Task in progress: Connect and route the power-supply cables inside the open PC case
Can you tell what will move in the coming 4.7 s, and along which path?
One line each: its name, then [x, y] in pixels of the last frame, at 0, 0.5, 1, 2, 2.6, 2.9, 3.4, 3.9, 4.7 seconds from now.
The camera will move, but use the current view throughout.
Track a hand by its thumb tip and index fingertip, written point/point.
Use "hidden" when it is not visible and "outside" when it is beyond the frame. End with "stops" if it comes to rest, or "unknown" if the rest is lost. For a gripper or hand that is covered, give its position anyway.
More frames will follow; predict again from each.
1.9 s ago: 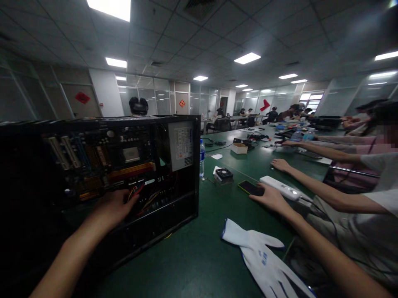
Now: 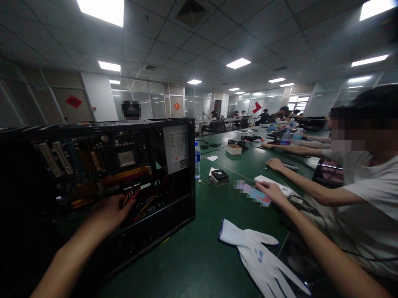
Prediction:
bundle of multicolored power-supply cables: [130, 198] [131, 197] [131, 196] [129, 195] [130, 204] [131, 202] [125, 198] [150, 226] [161, 172]
left hand: [135, 199]/[131, 207] [134, 198]/[130, 206] [135, 199]/[131, 207] [134, 194]/[128, 200] [129, 193]/[129, 200] [131, 191]/[132, 199] [111, 205]/[120, 190] [140, 217]/[143, 213] [125, 186]/[124, 162]
right hand: [256, 184]/[254, 186] [257, 190]/[254, 187] [250, 196]/[251, 185] [255, 186]/[253, 186] [137, 209]/[141, 208] [133, 208]/[140, 205] [132, 167]/[130, 180] [120, 221]/[96, 210] [157, 152]/[155, 140]

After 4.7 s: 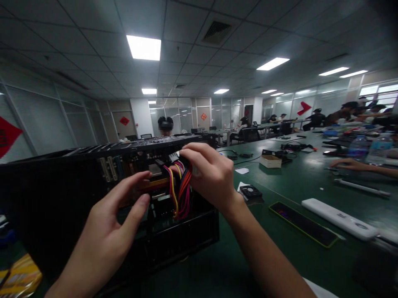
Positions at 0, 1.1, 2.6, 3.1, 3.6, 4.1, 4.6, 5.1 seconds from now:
bundle of multicolored power-supply cables: [180, 187] [162, 206] [157, 214] [157, 214] [157, 215] [158, 214] [155, 214] [154, 214]
left hand: [150, 198]/[151, 176] [154, 193]/[157, 185] [152, 205]/[152, 199] [152, 204]/[153, 200] [153, 205]/[153, 201] [153, 205]/[152, 203] stops
right hand: [177, 168]/[176, 157] [168, 184]/[163, 184] [168, 204]/[166, 199] [167, 203]/[166, 200] [167, 204]/[166, 201] [167, 204]/[166, 202] [162, 202]/[160, 198] [160, 202]/[160, 197]

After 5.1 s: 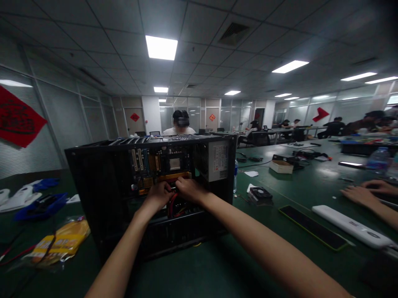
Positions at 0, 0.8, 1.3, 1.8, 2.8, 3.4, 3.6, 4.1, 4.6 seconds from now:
bundle of multicolored power-supply cables: [173, 201] [184, 204] [180, 201] [179, 210] [180, 211] [179, 191] [180, 192] [176, 190] [173, 188]
left hand: [172, 194]/[172, 192] [179, 191]/[173, 192] [180, 195]/[175, 196] [177, 197]/[176, 195] [177, 193]/[173, 196] [181, 188]/[176, 185] [174, 187]/[173, 196] [190, 209]/[183, 214] [175, 187]/[178, 180]
right hand: [178, 192]/[178, 188] [199, 204]/[202, 205] unknown

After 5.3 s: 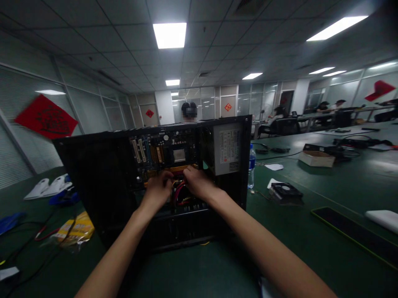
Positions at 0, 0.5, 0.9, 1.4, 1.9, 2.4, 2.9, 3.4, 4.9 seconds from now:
left hand: [170, 180]/[174, 177] [176, 185]/[176, 193] [177, 188]/[177, 198] [176, 188]/[175, 197] [177, 187]/[177, 195] [175, 188]/[175, 196] [177, 188]/[176, 197] [176, 189]/[176, 197] [180, 191]/[177, 189]
right hand: [188, 180]/[184, 179] [188, 185]/[184, 183] [188, 188]/[184, 185] [188, 188]/[184, 186] [184, 186]/[181, 183] [185, 188]/[181, 185] stops

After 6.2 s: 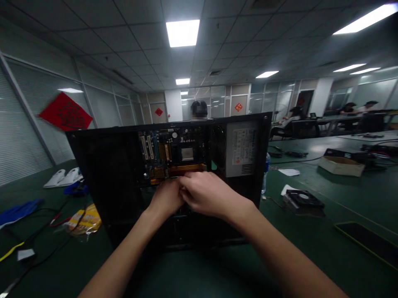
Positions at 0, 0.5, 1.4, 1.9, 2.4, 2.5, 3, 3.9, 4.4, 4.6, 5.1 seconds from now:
bundle of multicolored power-supply cables: [183, 199] [195, 203] [192, 206] [182, 197] [182, 212] [180, 198] [181, 180] [186, 194] stops

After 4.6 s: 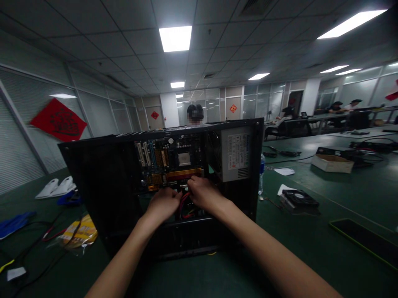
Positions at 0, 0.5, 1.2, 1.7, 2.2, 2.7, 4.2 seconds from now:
left hand: [182, 192]/[179, 204] [181, 192]/[180, 202] [181, 192]/[183, 199] [179, 192]/[181, 200] [179, 193]/[181, 200] [179, 194]/[181, 200] [184, 190]/[184, 192]
right hand: [194, 193]/[190, 191] [192, 194]/[188, 190] [188, 190]/[185, 188] [186, 189]/[184, 188] [187, 190]/[185, 190] [185, 190]/[183, 189] [198, 193]/[197, 193]

